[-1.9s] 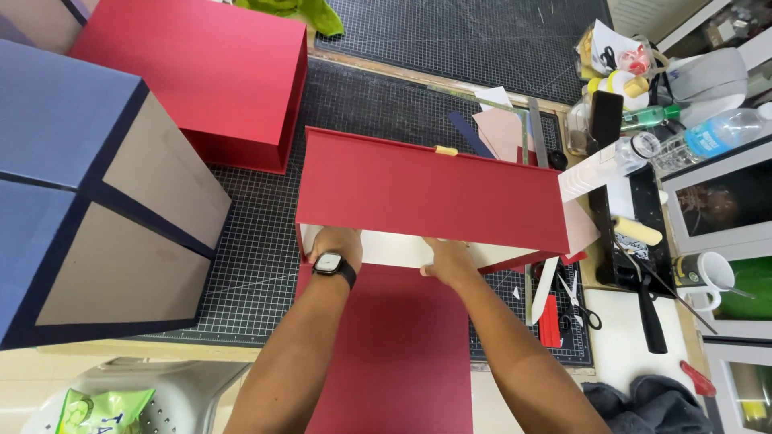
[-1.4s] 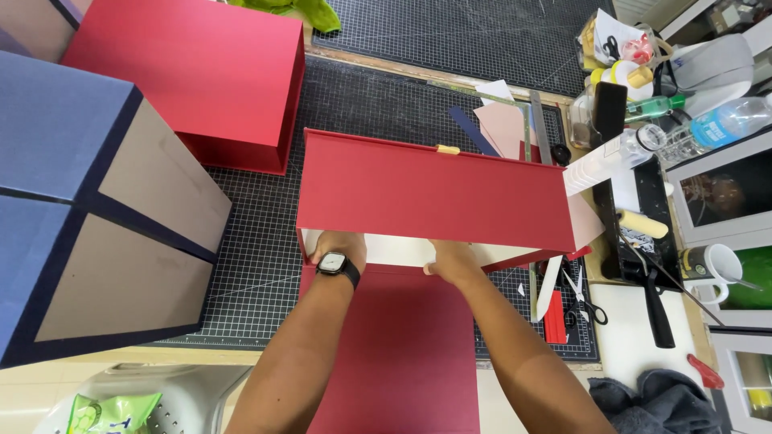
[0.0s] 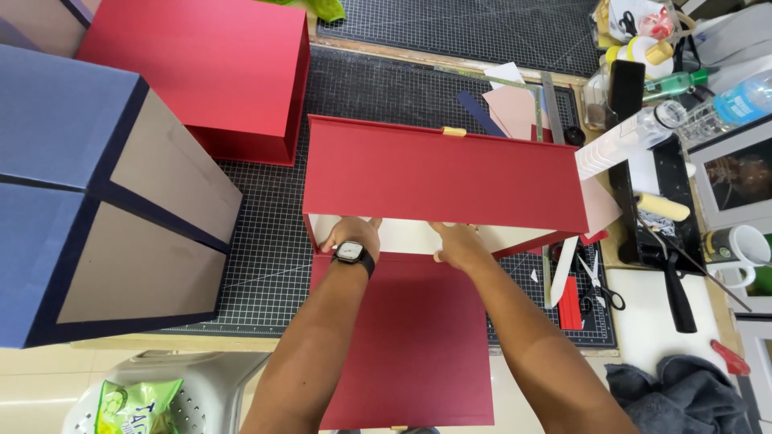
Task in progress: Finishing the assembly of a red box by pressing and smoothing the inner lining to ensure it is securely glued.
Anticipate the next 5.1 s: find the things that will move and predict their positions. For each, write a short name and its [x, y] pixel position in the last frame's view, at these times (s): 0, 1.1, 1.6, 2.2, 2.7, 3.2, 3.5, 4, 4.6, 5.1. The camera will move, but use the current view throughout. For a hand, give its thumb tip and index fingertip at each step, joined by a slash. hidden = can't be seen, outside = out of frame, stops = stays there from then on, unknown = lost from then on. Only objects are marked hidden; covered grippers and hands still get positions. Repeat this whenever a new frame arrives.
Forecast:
left hand: [357, 246]/[371, 222] [359, 245]/[373, 217] [361, 244]/[373, 219] [361, 242]/[373, 220] [360, 245]/[373, 215] [360, 251]/[374, 215] [362, 249]/[374, 214] [360, 248]/[373, 211] [355, 247]/[358, 208] [352, 239]/[354, 232]

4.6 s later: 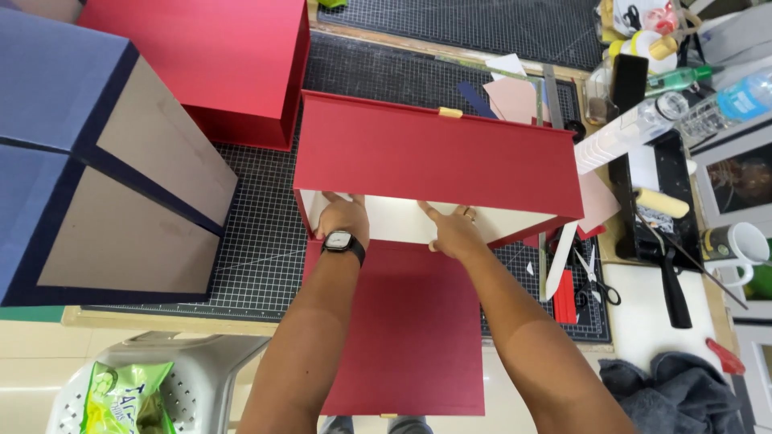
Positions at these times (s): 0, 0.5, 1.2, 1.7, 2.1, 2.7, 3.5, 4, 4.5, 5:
left hand: [350, 235]/[354, 197] [348, 229]/[350, 222] [347, 229]/[350, 223] [347, 229]/[350, 223] [348, 223]/[347, 217] [346, 213]/[346, 210] [345, 217]/[344, 214] [346, 210]/[347, 216] [346, 214]/[346, 213] [349, 224]/[350, 202]
right hand: [427, 248]/[422, 204] [429, 246]/[424, 208] [430, 249]/[424, 216] [432, 251]/[427, 215] [428, 249]/[423, 209] [433, 245]/[439, 206] [433, 246]/[442, 212] [432, 247]/[441, 211] [432, 248]/[435, 212] [430, 246]/[420, 215]

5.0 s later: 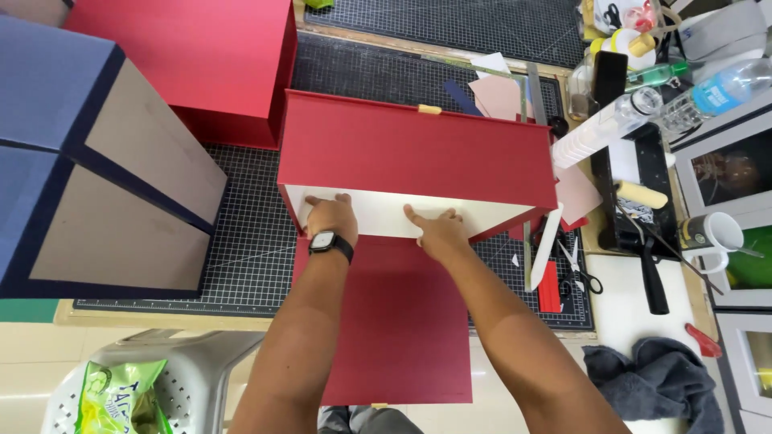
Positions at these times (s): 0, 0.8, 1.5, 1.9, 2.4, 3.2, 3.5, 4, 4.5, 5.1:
left hand: [337, 218]/[338, 197] [349, 205]/[335, 201] [357, 232]/[348, 209] [367, 229]/[370, 212] [363, 239]/[370, 214] [361, 240]/[371, 216] [362, 238]/[371, 215] [362, 239]/[371, 216] [362, 224]/[363, 208] [364, 221]/[359, 205]
right hand: [417, 239]/[407, 209] [420, 241]/[407, 212] [432, 246]/[404, 219] [434, 248]/[404, 216] [432, 277]/[403, 215] [430, 286]/[403, 214] [428, 283]/[402, 213] [422, 281]/[403, 213] [421, 279]/[404, 212] [391, 244]/[410, 204]

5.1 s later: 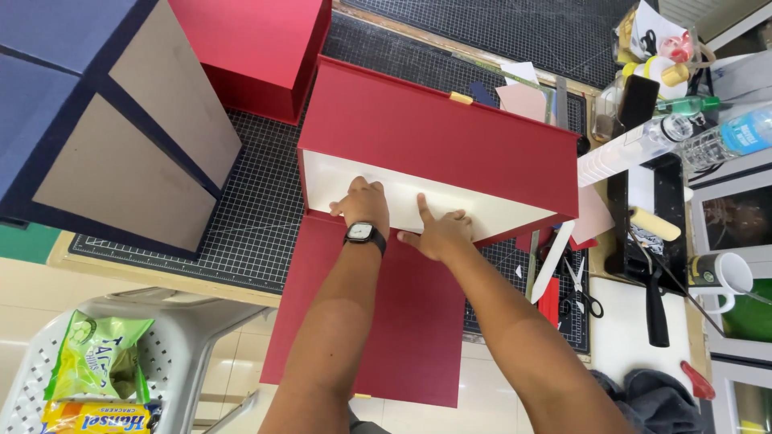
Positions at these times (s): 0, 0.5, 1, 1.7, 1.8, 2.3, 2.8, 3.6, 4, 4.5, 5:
left hand: [372, 209]/[369, 193] [373, 211]/[369, 194] [372, 209]/[369, 193] [371, 208]/[370, 194] [373, 208]/[371, 193] [376, 207]/[371, 193] [373, 207]/[372, 197] [370, 206]/[373, 200] [352, 215]/[357, 211] [334, 240]/[344, 218] [336, 239]/[348, 221]
right hand: [397, 236]/[422, 199] [389, 225]/[430, 193] [388, 228]/[430, 192] [388, 229]/[429, 193] [385, 228]/[429, 193] [383, 227]/[430, 192] [385, 225]/[430, 192] [401, 232]/[431, 194] stops

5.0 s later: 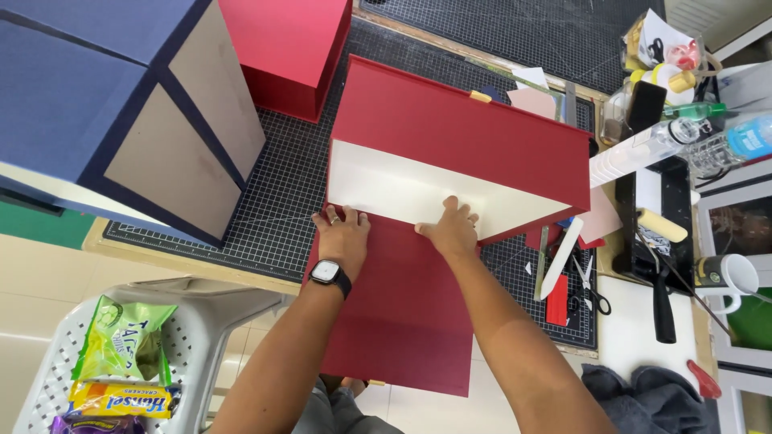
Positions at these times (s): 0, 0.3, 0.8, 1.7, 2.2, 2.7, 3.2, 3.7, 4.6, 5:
right hand: [417, 226]/[444, 207] [421, 250]/[434, 232] [435, 259]/[445, 238] [448, 257]/[450, 241] [454, 261]/[449, 242] [455, 266]/[449, 242] [457, 272]/[449, 244] [458, 268]/[448, 244] stops

